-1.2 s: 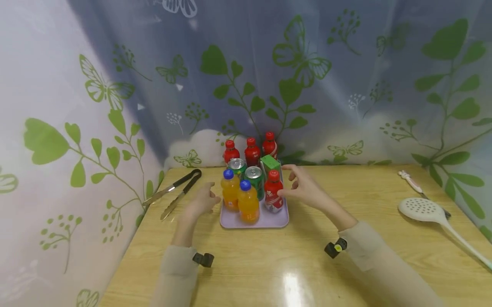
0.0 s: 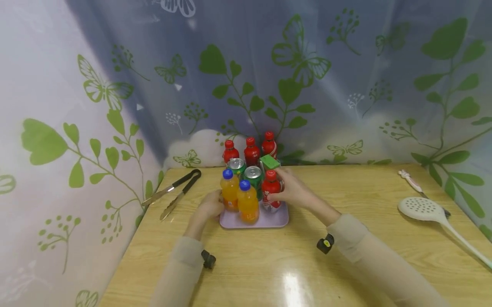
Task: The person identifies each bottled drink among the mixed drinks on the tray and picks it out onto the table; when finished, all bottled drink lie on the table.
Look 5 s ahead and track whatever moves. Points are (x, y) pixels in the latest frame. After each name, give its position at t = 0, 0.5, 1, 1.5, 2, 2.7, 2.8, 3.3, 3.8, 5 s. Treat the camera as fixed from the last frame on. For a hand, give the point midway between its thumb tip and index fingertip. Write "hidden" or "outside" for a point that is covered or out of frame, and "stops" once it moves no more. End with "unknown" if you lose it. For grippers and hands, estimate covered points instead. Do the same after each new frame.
red-capped cola bottle: (271, 190) (271, 190) (283, 178) (295, 167) (299, 160) (305, 156) (305, 156) (308, 157) (308, 157) (312, 155)
right hand: (267, 181) (267, 182) (278, 175) (290, 162) (296, 154) (301, 150) (301, 150) (304, 149) (306, 150) (261, 169)

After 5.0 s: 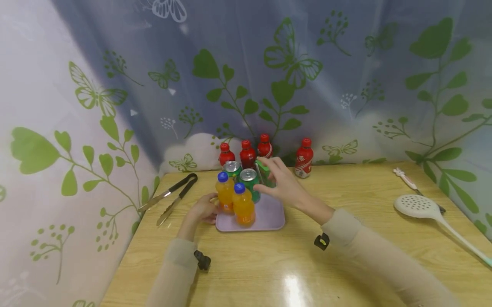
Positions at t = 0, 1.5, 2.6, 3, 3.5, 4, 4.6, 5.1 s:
blue-capped orange soda bottle: (243, 206) (243, 205) (254, 194) (268, 185) (291, 172) (308, 167) (322, 161) (328, 159)
right hand: (256, 172) (242, 194) (253, 182) (267, 175) (289, 162) (305, 156) (319, 152) (325, 149)

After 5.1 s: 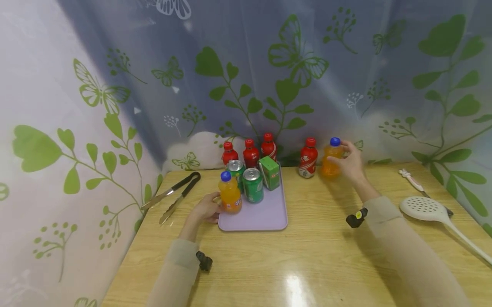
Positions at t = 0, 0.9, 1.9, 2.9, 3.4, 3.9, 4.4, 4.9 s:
blue-capped orange soda bottle: (230, 193) (230, 193) (230, 193) (230, 193) (229, 194) (227, 190) (235, 186) (256, 179)
right hand: (329, 149) (334, 147) (281, 155) (229, 182) (228, 184) (227, 181) (233, 176) (255, 168)

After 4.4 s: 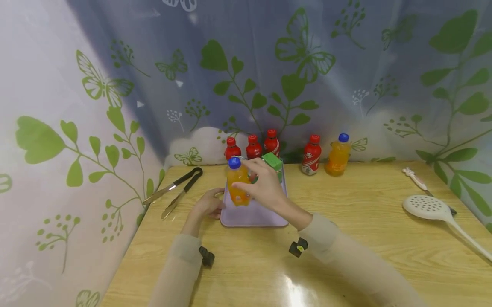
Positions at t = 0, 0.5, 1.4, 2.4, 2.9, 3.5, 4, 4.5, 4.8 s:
blue-capped orange soda bottle: (238, 182) (260, 175) (300, 168) (304, 170) (304, 171) (300, 161) stops
right hand: (237, 171) (259, 164) (296, 158) (300, 161) (303, 158) (273, 136) (269, 135) (270, 141) (270, 141)

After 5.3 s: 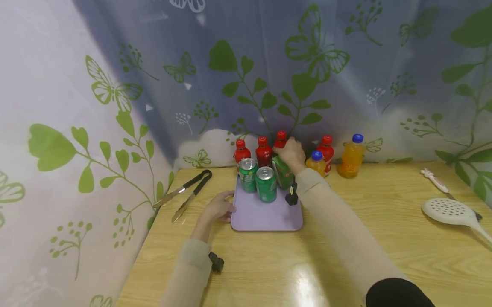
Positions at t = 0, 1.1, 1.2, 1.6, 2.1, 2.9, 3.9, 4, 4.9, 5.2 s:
red-capped cola bottle: (280, 142) (278, 127) (279, 126) (284, 125) (299, 129) (346, 143) (348, 166) (347, 166) (346, 171) (346, 172)
right hand: (280, 147) (275, 123) (275, 122) (280, 118) (295, 119) (338, 135) (341, 156) (341, 157) (340, 163) (342, 161)

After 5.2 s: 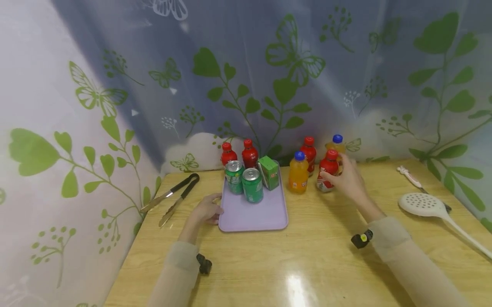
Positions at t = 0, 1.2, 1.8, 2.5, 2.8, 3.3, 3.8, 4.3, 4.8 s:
red-capped cola bottle: (250, 154) (250, 154) (250, 154) (249, 153) (249, 153) (245, 148) (243, 140) (246, 138) (255, 136)
right hand: (324, 161) (259, 146) (253, 151) (251, 154) (249, 154) (245, 147) (242, 137) (244, 133) (253, 132)

